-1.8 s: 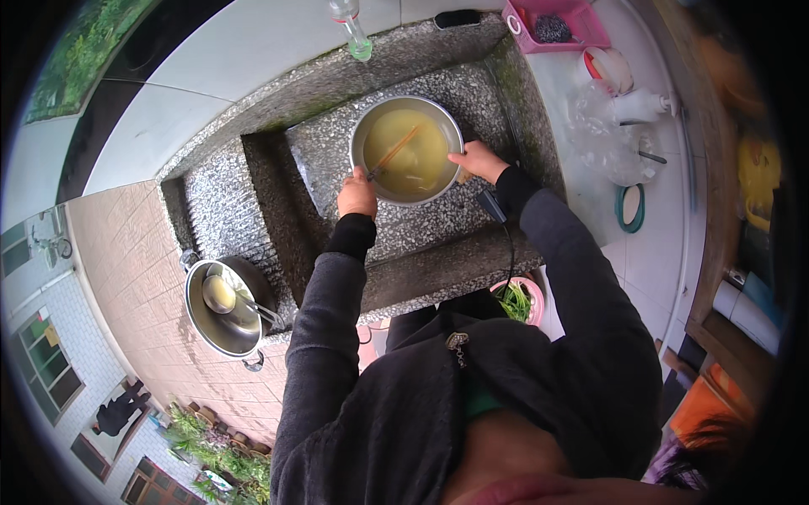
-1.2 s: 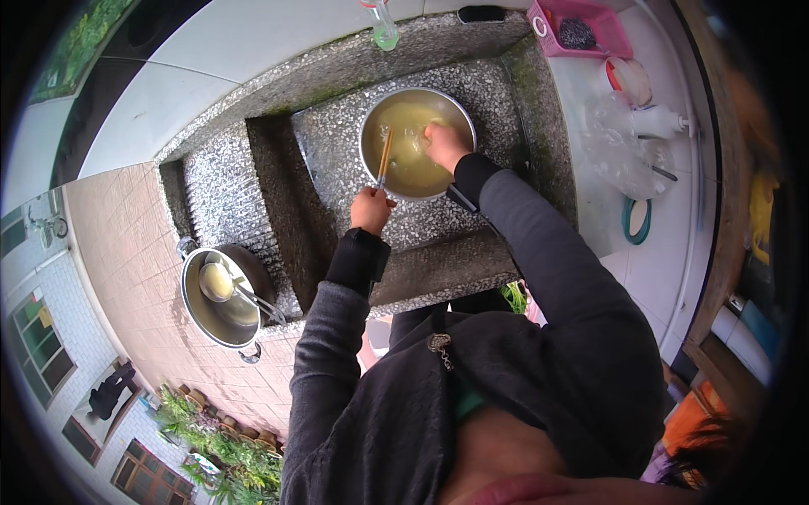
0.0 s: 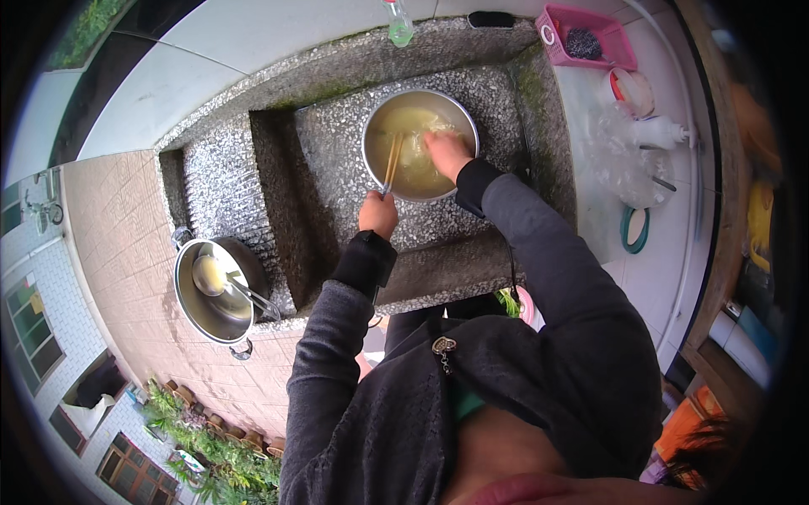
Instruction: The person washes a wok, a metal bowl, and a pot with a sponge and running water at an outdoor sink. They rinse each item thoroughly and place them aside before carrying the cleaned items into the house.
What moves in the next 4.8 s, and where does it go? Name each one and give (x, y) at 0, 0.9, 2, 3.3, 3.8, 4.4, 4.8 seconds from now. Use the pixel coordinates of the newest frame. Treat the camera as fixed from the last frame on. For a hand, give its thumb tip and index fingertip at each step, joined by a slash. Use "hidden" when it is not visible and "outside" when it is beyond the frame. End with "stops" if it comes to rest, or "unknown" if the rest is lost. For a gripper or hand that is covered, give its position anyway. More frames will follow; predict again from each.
pair of blue-topped wooden chopsticks: (393, 164) (397, 190) (409, 190) (396, 164) (394, 184) (226, 194) (223, 186)
tan loofah sponge: (429, 139) (436, 123) (416, 169) (429, 140) (410, 136) (424, 157) (426, 177)
left hand: (386, 195)/(385, 203) (386, 227)/(390, 243) (415, 209)/(421, 222) (388, 189)/(392, 202) (389, 207)/(397, 217) (253, 214)/(247, 211) (251, 216)/(234, 209)
right hand: (428, 140)/(431, 144) (433, 120)/(437, 123) (414, 153)/(409, 150) (428, 143)/(431, 135) (404, 136)/(408, 123) (425, 170)/(416, 155) (436, 190)/(430, 185)

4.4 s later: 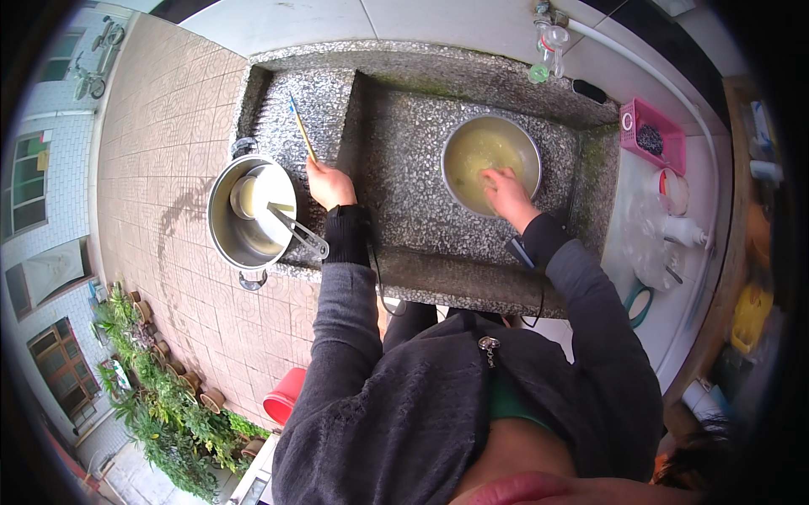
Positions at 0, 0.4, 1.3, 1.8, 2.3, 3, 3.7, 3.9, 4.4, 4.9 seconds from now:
pair of blue-topped wooden chopsticks: (303, 131) (304, 123) (322, 124) stops
tan loofah sponge: (488, 179) (480, 197) (474, 193) (474, 192) (456, 204) (490, 192) (468, 209) (462, 205) (473, 204) (492, 194)
left hand: (318, 161)/(313, 156) (314, 162)/(301, 149) (418, 162)/(399, 157) (447, 180)/(446, 196) (445, 174)/(430, 189) (442, 168)/(431, 172) (453, 146)/(426, 151) (445, 187)/(426, 171) (447, 163)/(419, 122) (453, 149)/(416, 114)
right hand: (485, 191)/(481, 175) (484, 212)/(481, 205) (476, 207)/(475, 207) (483, 202)/(478, 188) (459, 189)/(452, 180) (499, 201)/(493, 192) (465, 228)/(464, 225) (455, 223)/(455, 220) (467, 223)/(466, 221) (490, 217)/(489, 214)

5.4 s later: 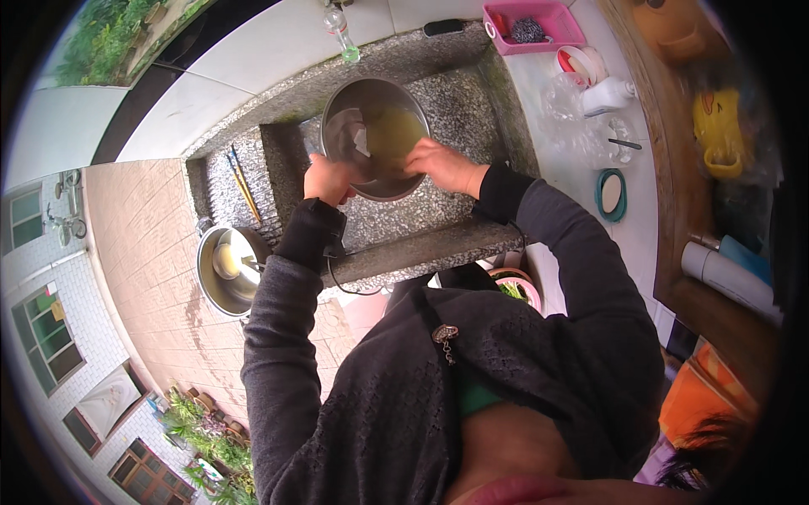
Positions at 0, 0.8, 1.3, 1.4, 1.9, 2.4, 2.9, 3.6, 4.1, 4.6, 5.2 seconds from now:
stainless steel bowl: (375, 139) (383, 153) (377, 156) (378, 157) (392, 162) (381, 143) (373, 135) (366, 142) (365, 148) (348, 132) (340, 129)
tan loofah sponge: (408, 164) (403, 138) (409, 152) (379, 141) (378, 134) (416, 145) (380, 147) (403, 153) (392, 153) (416, 145) (313, 164)
left hand: (349, 165)/(330, 166) (344, 155)/(341, 172) (331, 161)/(330, 176) (329, 165)/(329, 178) (350, 167)/(346, 181) (343, 155)/(331, 156) (336, 163)/(307, 148) (334, 169)/(296, 151) (328, 166)/(294, 138) (315, 168)/(286, 130) (325, 177)/(334, 180)
right hand: (424, 171)/(407, 169) (417, 130)/(407, 130) (418, 155)/(408, 154) (399, 139)/(388, 138) (391, 131)/(381, 130) (429, 144)/(420, 144) (386, 150)/(377, 147) (417, 148)/(404, 147) (400, 155)/(392, 155) (423, 130)/(416, 122) (320, 41)/outside

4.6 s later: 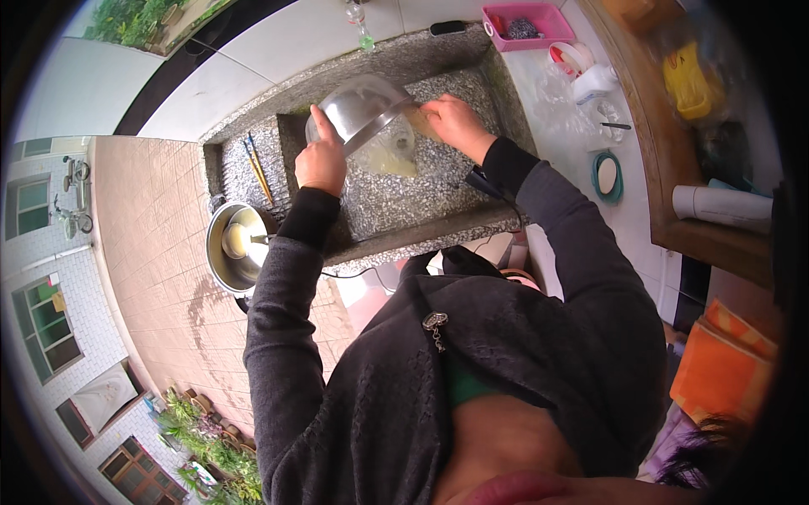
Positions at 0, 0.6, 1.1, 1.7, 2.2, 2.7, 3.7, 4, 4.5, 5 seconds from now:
stainless steel bowl: (362, 114) (353, 115) (378, 97) (401, 101) (376, 101) (376, 101) (382, 104) (385, 122) (395, 125) (396, 121)
tan loofah sponge: (422, 121) (336, 108) (336, 108) (393, 86) (399, 106) (383, 138) (371, 142) (400, 106) (389, 98) (358, 115)
left hand: (329, 146)/(305, 109) (337, 160)/(345, 162) (361, 141)/(367, 140) (374, 140)/(380, 145) (348, 136)/(326, 126) (352, 146)/(347, 155) (378, 143)/(368, 149) (380, 159)/(378, 164) (366, 156)/(372, 163) (366, 149)/(370, 157)
right hand: (429, 116)/(423, 110) (341, 29)/outside (370, 22)/(353, 2) (407, 87)/(400, 80) (422, 118)/(410, 117) (402, 156)/(394, 146) (405, 152)/(394, 148) (428, 119)/(414, 114) (413, 120)/(407, 117) (380, 134)/(376, 132)

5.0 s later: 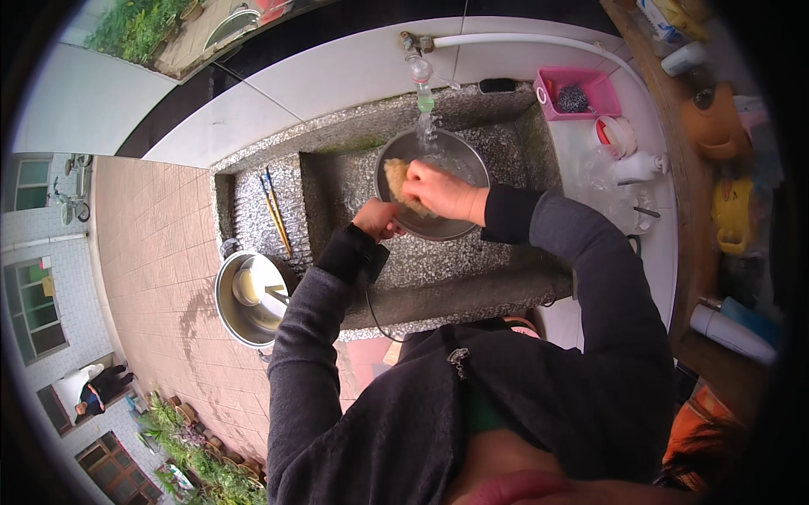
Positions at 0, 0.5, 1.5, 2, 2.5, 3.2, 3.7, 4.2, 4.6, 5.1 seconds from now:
stainless steel bowl: (432, 183) (430, 185) (431, 183) (446, 186) (454, 173) (415, 189) (423, 181) (409, 182) (402, 166) (405, 146)
tan loofah sponge: (401, 182) (442, 135) (440, 215) hidden hidden (450, 126) (432, 134) (422, 128) (461, 168) (403, 150)
left hand: (397, 209)/(401, 218) (396, 213)/(401, 220) (396, 208)/(399, 213) (400, 152)/(397, 151) (397, 136)/(403, 122) (397, 176)/(399, 184) (400, 168)/(403, 168) (371, 172)/(383, 175) (347, 176)/(358, 165) (376, 155)/(386, 146)
right hand: (416, 198)/(413, 196) (448, 155)/(443, 150) (450, 236)/(443, 230) (447, 185)/(449, 184) (439, 152)/(458, 163) (452, 116)/(452, 109) (436, 142)/(423, 129) (430, 138)/(418, 129) (459, 171)/(452, 150) (435, 182)/(406, 167)

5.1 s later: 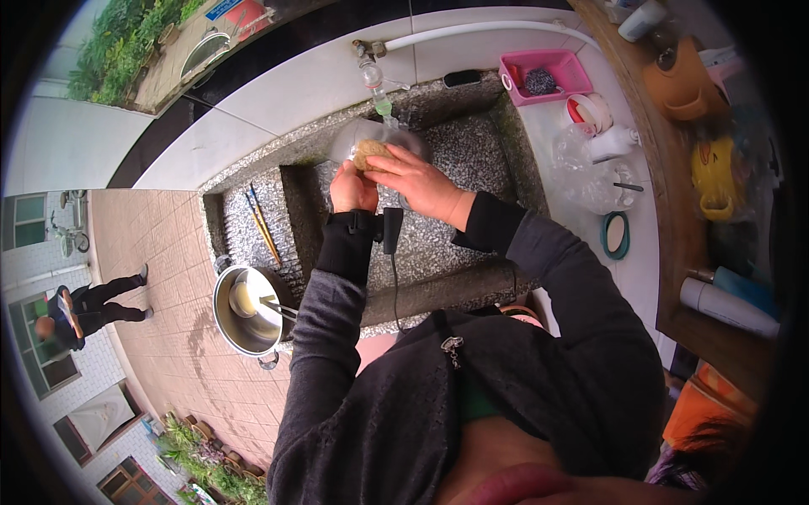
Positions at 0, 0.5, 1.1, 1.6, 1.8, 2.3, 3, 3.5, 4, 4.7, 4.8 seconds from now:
stainless steel bowl: (377, 149) (381, 179) (388, 167) (431, 180) (439, 164) (411, 168) (413, 179) (435, 203) (422, 203) (433, 167) (433, 177)
pair of blue-topped wooden chopsticks: (263, 223) (263, 223) (263, 223) (263, 223) (263, 223) (263, 223) (263, 223) (264, 220) (265, 234) (371, 219) (386, 222)
tan loofah sponge: (372, 154) (391, 144) (419, 177) (486, 168) (490, 173) (452, 130) (456, 140) (484, 166) (476, 172) (484, 138) (488, 148)
left hand: (350, 161)/(358, 151) (347, 182)/(358, 185) (357, 169)/(365, 163) (393, 128)/(391, 121) (396, 120)/(396, 111) (366, 215)/(365, 204) (307, 228)/(300, 225) (277, 249)/(278, 249) (286, 234)/(285, 241) (378, 267)/(373, 272) (382, 269)/(377, 272)
right hand: (407, 181)/(375, 170) (410, 155)/(389, 138) (426, 202)/(413, 168) (471, 173)/(472, 161) (476, 172)/(476, 165) (460, 154)/(446, 128) (465, 165)/(450, 144) (492, 195)/(480, 170) (474, 195)/(470, 170) (485, 166)/(476, 139) (483, 175)/(482, 148)

